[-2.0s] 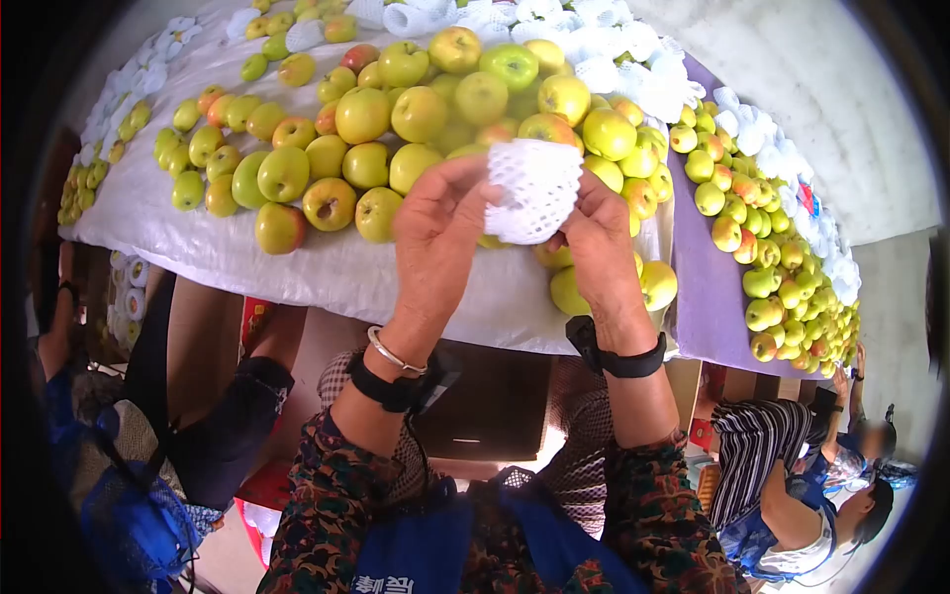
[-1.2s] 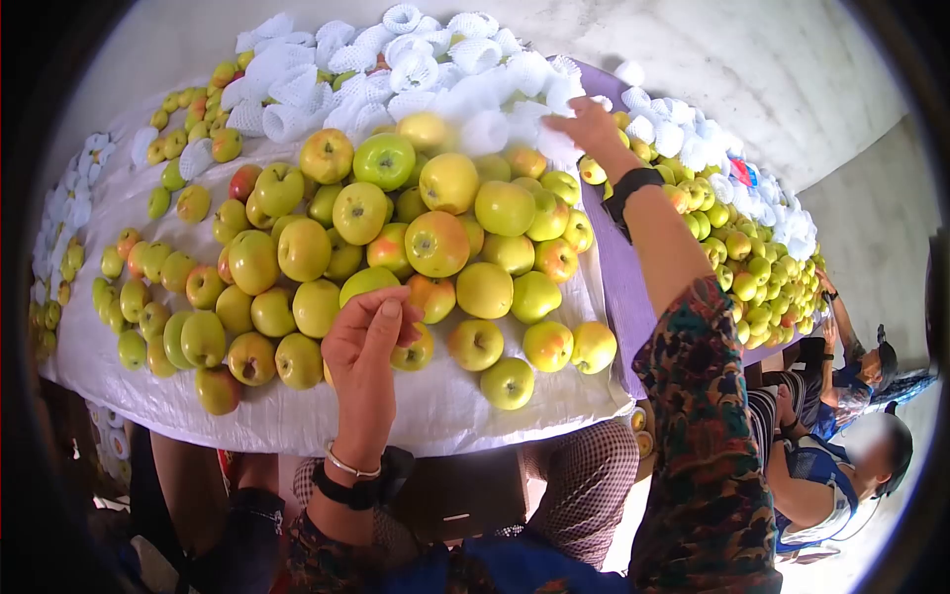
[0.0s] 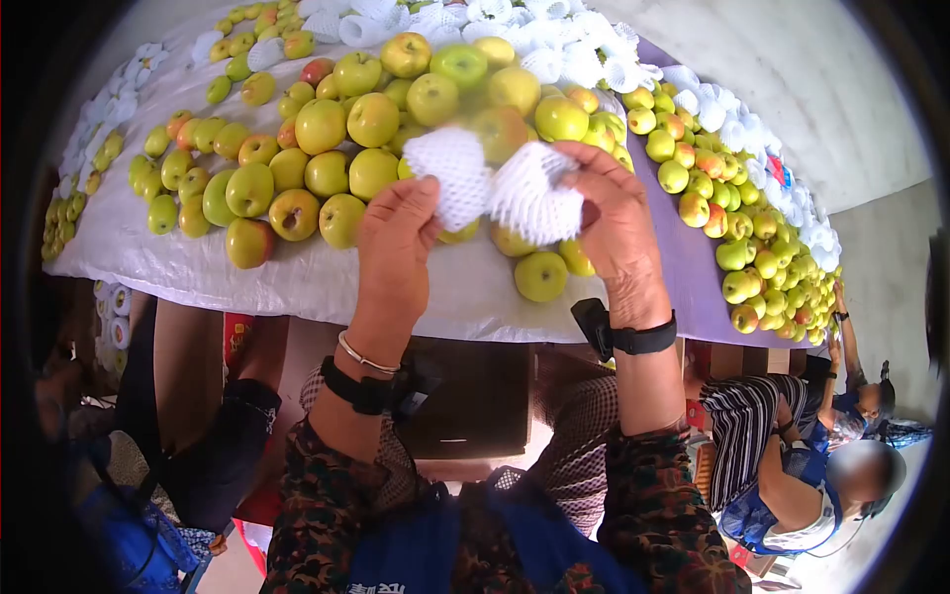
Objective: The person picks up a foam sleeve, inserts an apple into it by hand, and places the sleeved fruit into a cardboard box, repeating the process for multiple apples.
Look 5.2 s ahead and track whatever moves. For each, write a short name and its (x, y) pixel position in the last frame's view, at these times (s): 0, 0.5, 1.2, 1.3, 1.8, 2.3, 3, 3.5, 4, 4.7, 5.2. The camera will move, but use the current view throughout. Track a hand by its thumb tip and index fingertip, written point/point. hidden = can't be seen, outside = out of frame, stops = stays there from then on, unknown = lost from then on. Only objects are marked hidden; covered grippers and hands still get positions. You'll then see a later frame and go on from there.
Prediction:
white foam net sleeve: (537, 193) (595, 170) (624, 190) (629, 190) (618, 197) (611, 212) (624, 215) stops
white foam net sleeve: (448, 175) (432, 221) (437, 305) (437, 305) (431, 295) (448, 303) (489, 297) (453, 310) (478, 268) (487, 281) (450, 301)
left hand: (428, 187)/(431, 181) (411, 217)/(415, 190) (443, 302)/(430, 262) (441, 300)/(429, 256) (433, 291)/(427, 249) (452, 301)/(445, 259) (460, 306)/(441, 288) (416, 277)/(401, 254) (412, 266)/(402, 251) (438, 288)/(436, 268) (438, 282)/(437, 239)
right hand: (569, 176)/(558, 151) (587, 186)/(606, 153) (624, 223)/(658, 201) (630, 221)/(660, 198) (633, 208)/(637, 212) (624, 218)/(620, 222) (515, 294)/(520, 269) (505, 316)/(481, 293) (537, 269)/(520, 250) (536, 265)/(516, 258) (493, 330)/(480, 295)

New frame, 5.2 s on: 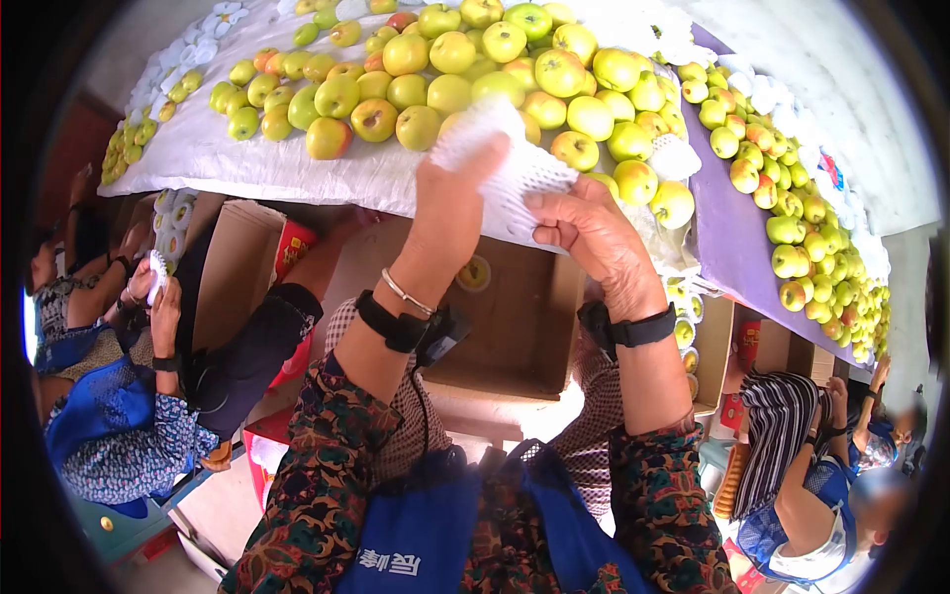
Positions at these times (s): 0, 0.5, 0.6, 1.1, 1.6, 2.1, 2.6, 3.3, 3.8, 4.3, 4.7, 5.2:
white foam net sleeve: (505, 168) (516, 182) (515, 188) (479, 213) (487, 224) (482, 251) (477, 277) (473, 274) (496, 186) (456, 192) (476, 176) (467, 166)
left hand: (496, 141)/(499, 121) (511, 149)/(530, 139) (505, 144)/(530, 143) (449, 127)/(469, 152) (502, 150)/(499, 139) (500, 151)/(518, 160) (584, 273)/(579, 283) (572, 263)/(573, 290) (420, 127)/(442, 109) (461, 155)/(477, 143) (475, 162)/(487, 161) (460, 140)/(473, 135)
right hand: (541, 192)/(533, 175) (500, 237)/(494, 224) (504, 241)/(496, 236) (483, 264)/(473, 263) (470, 264)/(483, 279) (460, 266)/(473, 281) (441, 266)/(444, 276) (455, 260)/(450, 270) (444, 272)/(445, 265) (479, 215)/(471, 214) (484, 211)/(484, 201) (634, 142)/(627, 141)

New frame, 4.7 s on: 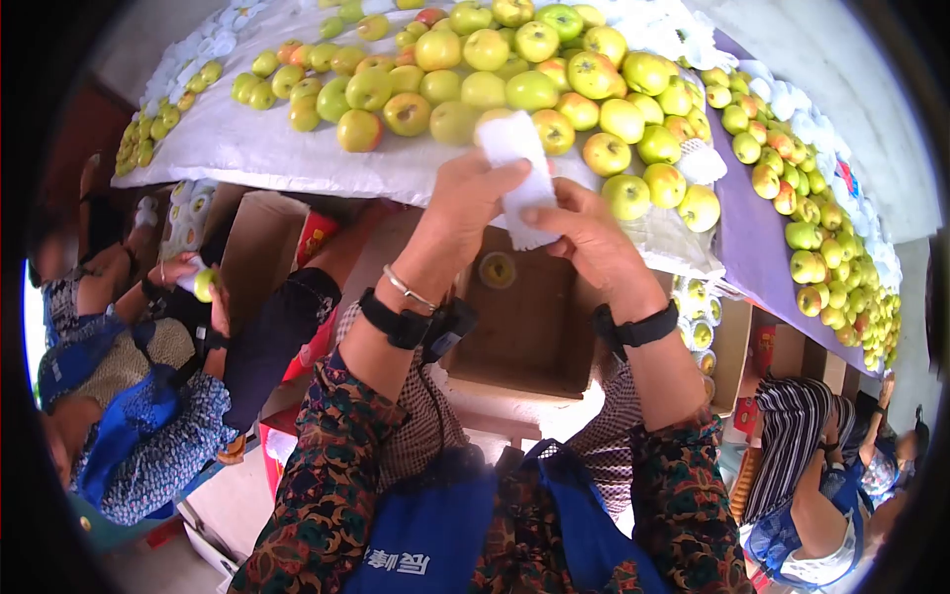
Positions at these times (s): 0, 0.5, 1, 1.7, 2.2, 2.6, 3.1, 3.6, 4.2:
white foam net sleeve: (520, 178) (510, 168) (524, 159) (525, 163) (513, 145) (534, 153) (541, 147) (582, 150) (576, 155)
yellow-green apple: (625, 198) (625, 198) (625, 198) (619, 195) (625, 176) (594, 212) (623, 182) (646, 177) (625, 182)
left hand: (521, 165)/(530, 163) (506, 142)/(515, 136) (524, 154)/(530, 133) (524, 158)/(528, 135) (511, 137)/(512, 116) (521, 135)/(533, 124) (531, 132)/(535, 125) (590, 176)/(580, 130) (570, 173)/(562, 156)
right hand: (529, 215)/(526, 203) (673, 152)/(666, 150) (635, 175)/(648, 168) (616, 213)/(638, 178) (651, 198)/(621, 154) (619, 231)/(592, 174) (670, 192)/(631, 151) (695, 183)/(652, 148) (667, 186)/(621, 156)

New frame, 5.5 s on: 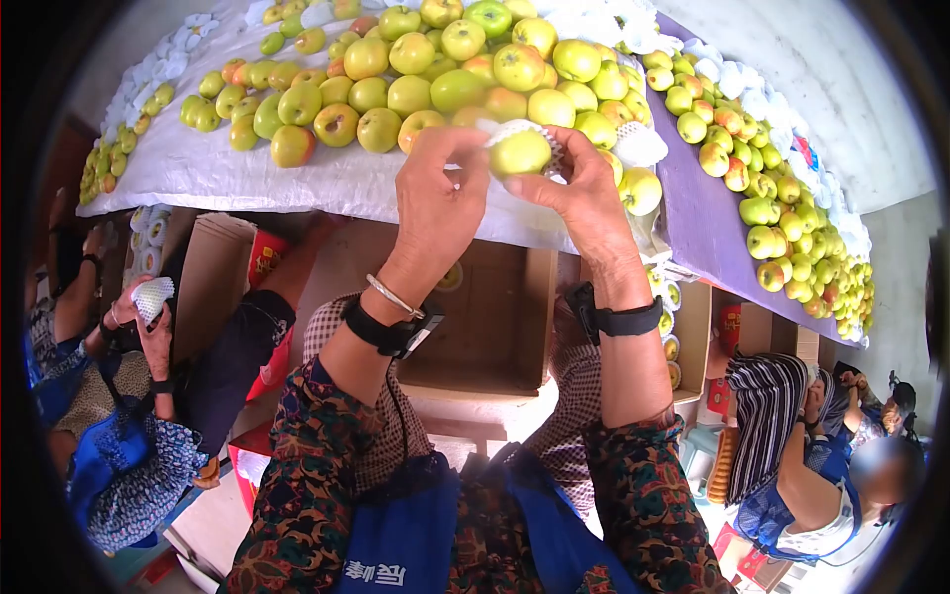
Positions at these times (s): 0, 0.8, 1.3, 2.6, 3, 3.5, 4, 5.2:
white foam net sleeve: (528, 137) (516, 148) (508, 154) (516, 162) (525, 157) (474, 161) (481, 151) (474, 178)
yellow-green apple: (521, 154) (515, 160) (502, 154) (513, 168) (521, 151) (472, 170) (481, 169) (456, 181)
left hand: (484, 155)/(483, 138) (495, 154)/(473, 138) (494, 151)/(478, 135) (485, 151)/(471, 144) (449, 139)/(463, 147) (451, 135)/(481, 128) (471, 133)/(489, 123) (414, 139)/(450, 135)
right hand: (511, 180)/(534, 140) (511, 183)/(535, 132) (542, 161)/(545, 153) (505, 175)/(531, 161) (520, 159)/(549, 145) (488, 195)/(509, 161) (488, 197)/(515, 148) (476, 213)/(517, 171)

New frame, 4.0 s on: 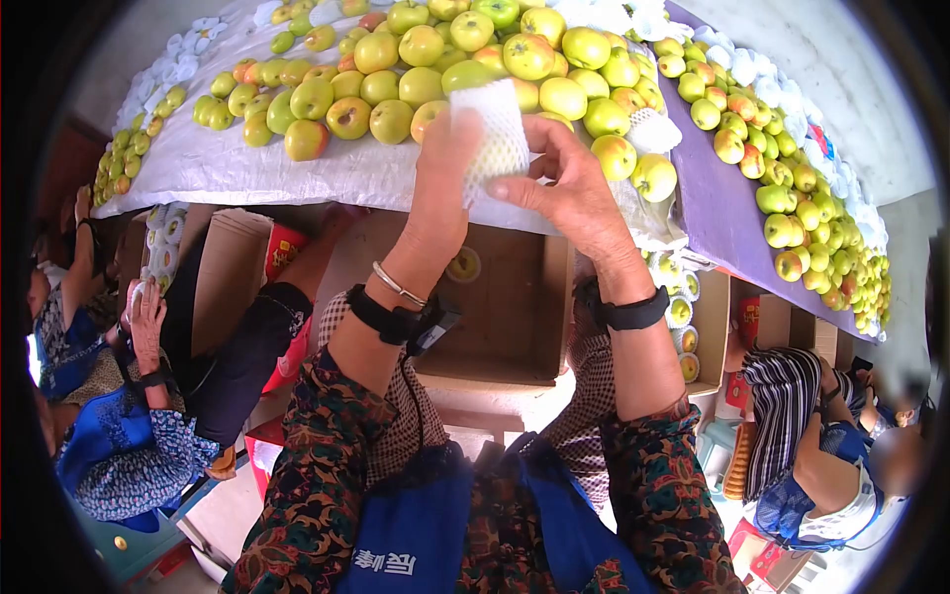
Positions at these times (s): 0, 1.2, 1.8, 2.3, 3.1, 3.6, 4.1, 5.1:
white foam net sleeve: (490, 137) (483, 163) (489, 162) (480, 159) (480, 171) (479, 157) (493, 158) (494, 174)
yellow-green apple: (490, 154) (466, 167) (473, 164) (475, 167) (489, 171) (489, 157) (499, 160) (506, 174)
left hand: (478, 118)/(496, 109) (424, 128)/(460, 123) (438, 127)/(464, 130) (448, 132)/(469, 147) (439, 110)/(497, 127) (460, 144)/(479, 121) (474, 147)/(484, 131) (483, 149)/(502, 132)
right hand: (497, 182)/(524, 133) (486, 198)/(526, 155) (492, 201)/(526, 182) (493, 190)/(502, 175) (488, 203)/(512, 153) (487, 190)/(515, 141) (483, 186)/(510, 136) (509, 171)/(529, 126)

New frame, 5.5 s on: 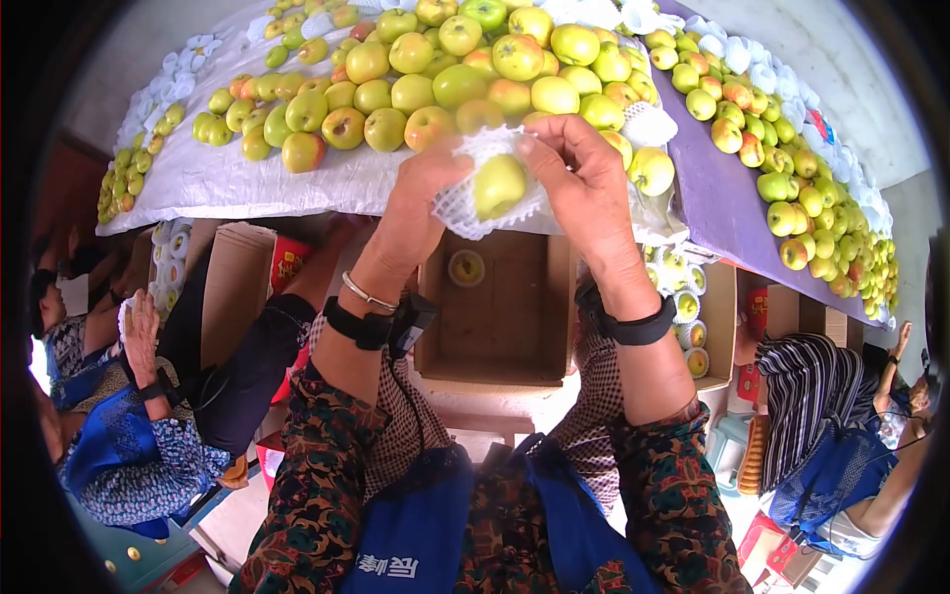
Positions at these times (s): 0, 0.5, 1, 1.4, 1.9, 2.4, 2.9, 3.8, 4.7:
white foam net sleeve: (490, 183) (468, 168) (451, 158) (462, 148) (457, 162) (463, 172) (472, 183) (503, 151) (505, 155)
yellow-green apple: (497, 184) (472, 162) (448, 146) (460, 139) (454, 159) (465, 169) (471, 183) (507, 151) (503, 153)
left hand: (459, 163)/(482, 138) (420, 142)/(471, 123) (403, 136)/(443, 113) (413, 134)/(454, 108) (412, 134)/(458, 114) (413, 137)/(444, 125) (409, 133)/(443, 129) (453, 156)/(450, 150) (461, 164)/(459, 158)
right hand: (518, 152)/(535, 133) (519, 172)/(516, 148) (494, 181)/(499, 152) (513, 167)/(530, 140) (511, 164)/(506, 166) (499, 161)/(511, 145) (476, 186)/(472, 170) (527, 138)/(513, 138) (529, 139)/(511, 141)

